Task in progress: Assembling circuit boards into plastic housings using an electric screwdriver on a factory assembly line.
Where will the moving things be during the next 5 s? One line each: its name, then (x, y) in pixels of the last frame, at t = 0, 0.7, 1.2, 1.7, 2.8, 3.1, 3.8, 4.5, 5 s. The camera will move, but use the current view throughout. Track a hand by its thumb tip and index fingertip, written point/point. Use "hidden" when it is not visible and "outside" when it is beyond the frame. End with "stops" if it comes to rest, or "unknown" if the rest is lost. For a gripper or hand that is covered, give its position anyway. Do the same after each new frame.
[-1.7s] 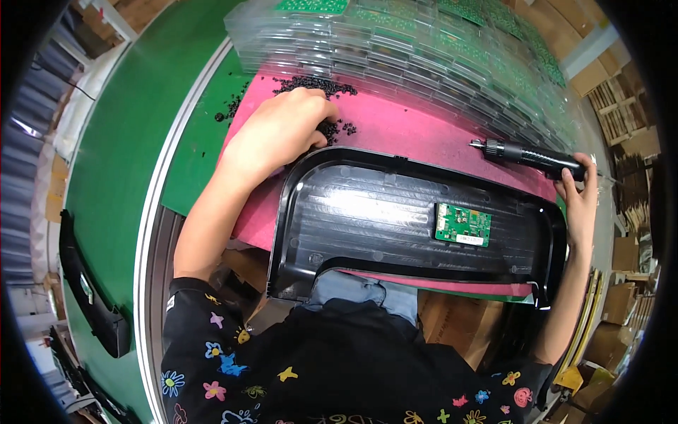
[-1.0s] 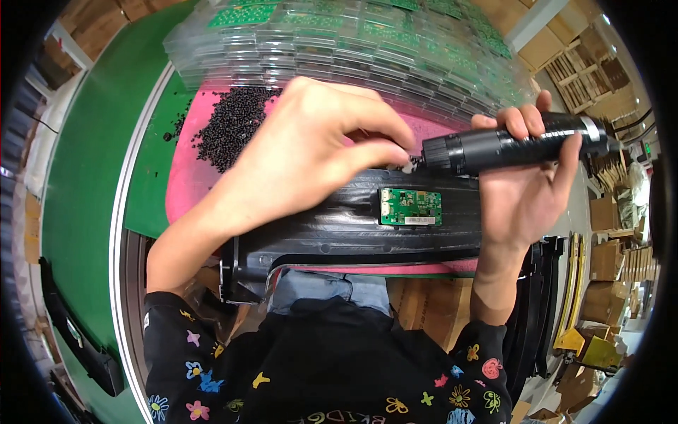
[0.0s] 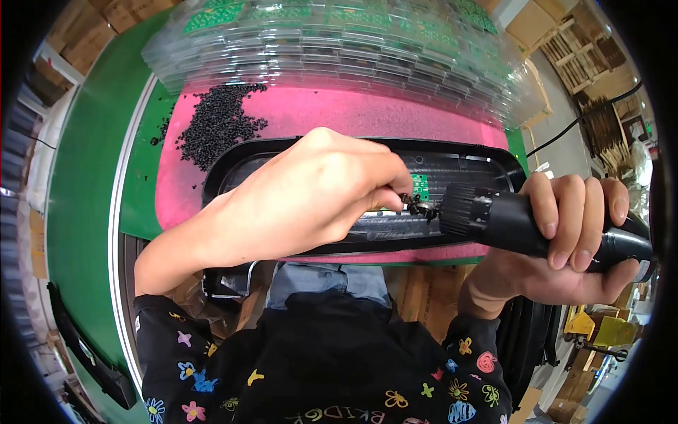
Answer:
black electric screwdriver: (538, 227) (545, 208) (526, 153) (517, 141) (517, 241) (507, 213) (473, 133) (483, 138) (456, 76)
small black screws: (417, 207) (436, 195) hidden hidden (401, 214) (392, 192) hidden hidden hidden
left hand: (387, 203)/(394, 186) (357, 159)/(379, 154) (365, 212)/(369, 196) (354, 212)/(361, 202) (386, 215)/(390, 208) (375, 200)/(382, 189) (357, 187)/(368, 176) (363, 187)/(380, 178) (342, 187)/(359, 178)
right hand: (632, 271)/(618, 217) (623, 237)/(599, 177) (535, 137)/(508, 123) (528, 124)/(500, 116) (588, 326)/(591, 254) (600, 276)/(574, 194) (497, 119)/(450, 101) (516, 129)/(459, 103) (416, 127)/(420, 118)

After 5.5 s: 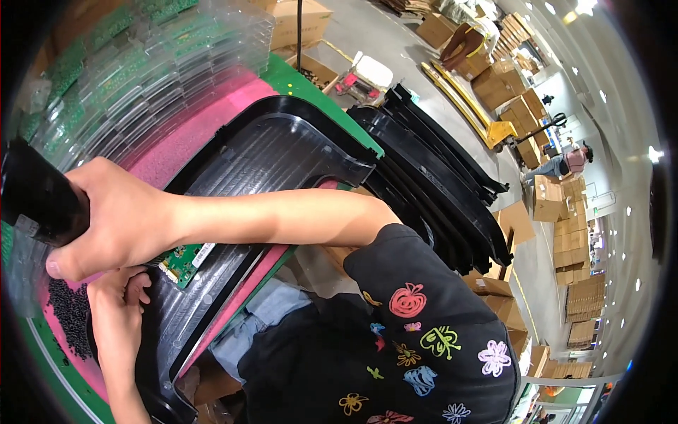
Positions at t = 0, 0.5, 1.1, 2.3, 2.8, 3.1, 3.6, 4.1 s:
black electric screwdriver: (44, 201) (41, 208) (28, 188) (254, 76) (272, 118) (256, 123) (222, 207) (207, 191)
left hand: (136, 281)/(141, 274) (134, 273)/(136, 275) (124, 268)/(128, 268) (125, 262)/(126, 257) (166, 281)/(160, 272) (158, 275)/(157, 272) (162, 279)/(159, 268) (169, 282)/(157, 253)
right hand: (64, 273)/(64, 245) (66, 282)/(81, 261) (46, 303)/(59, 245) (127, 150)/(122, 166) (223, 131)/(185, 140) (187, 167)/(166, 153) (340, 239)/(116, 169) (126, 252)/(105, 225)

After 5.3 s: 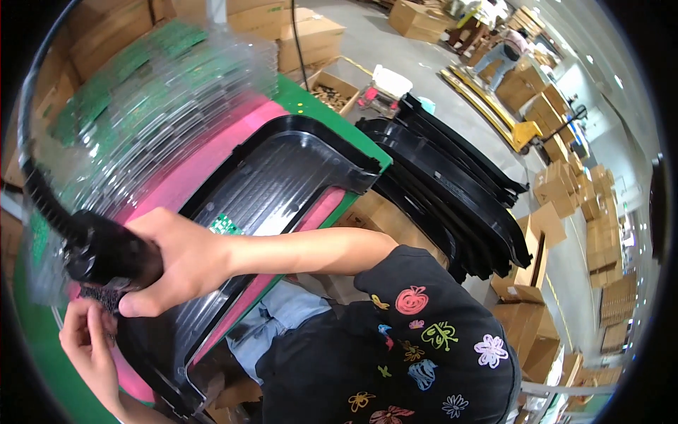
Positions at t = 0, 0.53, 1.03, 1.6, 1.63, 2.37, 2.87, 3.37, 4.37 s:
black electric screwdriver: (114, 257) (192, 135) (209, 137) stops
black plastic housing: (233, 238) (220, 278) (191, 266) (252, 212) (195, 295) hidden hidden hidden hidden
green circuit board: (225, 227) (248, 222) (229, 208) (234, 245) (235, 248) hidden hidden hidden hidden
left hand: (90, 302)/(100, 312) (224, 390)/(225, 370) (200, 387)/(203, 343) (93, 339)/(85, 281) (118, 352)/(110, 299) outside outside outside/(105, 418) (161, 368)/(141, 360)
right hand: (131, 309)/(125, 283) (201, 111)/(198, 111) (84, 284)/(39, 78) unknown

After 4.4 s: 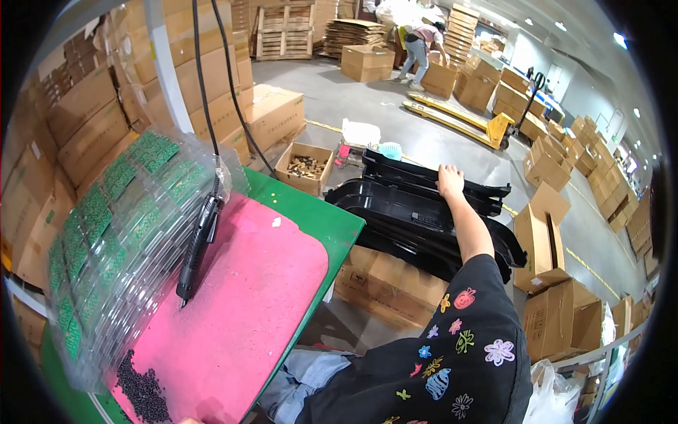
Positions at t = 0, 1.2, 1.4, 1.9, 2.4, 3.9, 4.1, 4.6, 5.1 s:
black plastic housing: (436, 182) (251, 318) (248, 344) (238, 344) (242, 341) (250, 335) stops
green circuit board: hidden hidden hidden (163, 158) (159, 146) (230, 336) (228, 335) (227, 334) (234, 332)
left hand: outside outside outside outside outside (235, 369)/(212, 341) (235, 371)/(212, 343) (234, 378)/(210, 344) (223, 372)/(195, 336)
right hand: (439, 183)/(442, 168) (277, 343)/(273, 336) (180, 259)/(163, 250) (184, 152)/(161, 150) (171, 131)/(158, 126) (266, 322)/(237, 301) (266, 322)/(235, 300) (263, 327)/(225, 294) (199, 230)/(198, 205)

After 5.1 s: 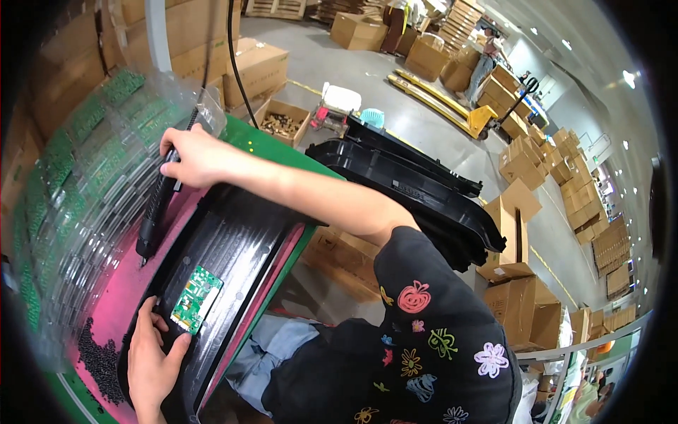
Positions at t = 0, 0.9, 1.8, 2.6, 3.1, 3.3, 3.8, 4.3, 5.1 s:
black electric screwdriver: (159, 201) (118, 223) (109, 241) (184, 204) (204, 217) (190, 228) (152, 211) (157, 201) (124, 288)
green circuit board: (197, 299) (179, 311) stops
left hand: (186, 345)/(154, 303) (172, 337)/(155, 312) (143, 336)/(146, 345) (162, 333)/(156, 329) (159, 335)/(152, 330) (163, 340)/(162, 341) (158, 314)/(158, 333) (189, 331)/(182, 326) (171, 322)/(168, 315)
right hand: (163, 178)/(165, 150) (69, 224)/(81, 246) (71, 277)/(96, 283) (114, 270)/(95, 240) (137, 288)/(109, 246) (197, 272)/(107, 241) (163, 165)/(134, 197) (144, 179)/(136, 198) (160, 215)/(103, 229)

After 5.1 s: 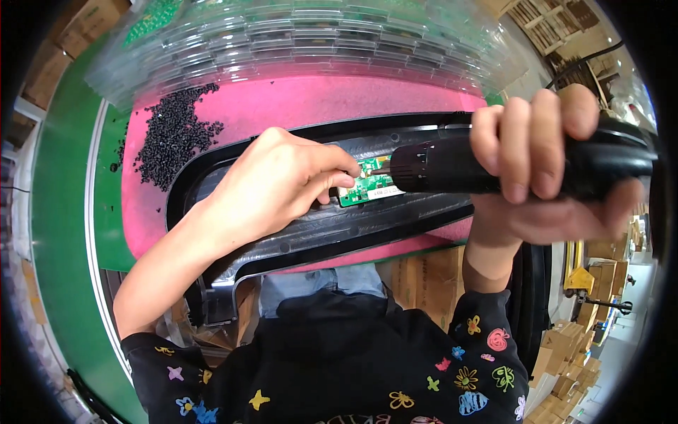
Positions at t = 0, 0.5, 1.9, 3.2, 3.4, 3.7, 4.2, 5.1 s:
black electric screwdriver: (519, 161) (522, 202) (530, 175) (492, 183) (487, 166) (472, 111) (422, 73) (502, 175)
small black screws: hidden hidden (405, 186) (339, 180) (341, 170) hidden hidden hidden
left hand: (343, 182)/(346, 173) (351, 195)/(354, 188) (334, 154)/(335, 157) (338, 182)/(349, 175) (336, 169)/(349, 155) (325, 145)/(328, 132) (322, 145)/(325, 137) (347, 183)/(355, 165)
right hand: (631, 216)/(580, 118) (619, 295)/(606, 179) (629, 208)/(577, 141) (632, 272)/(594, 142) (630, 234)/(570, 116) (546, 100)/(436, 67) (407, 71)/(356, 74) (624, 227)/(524, 123)

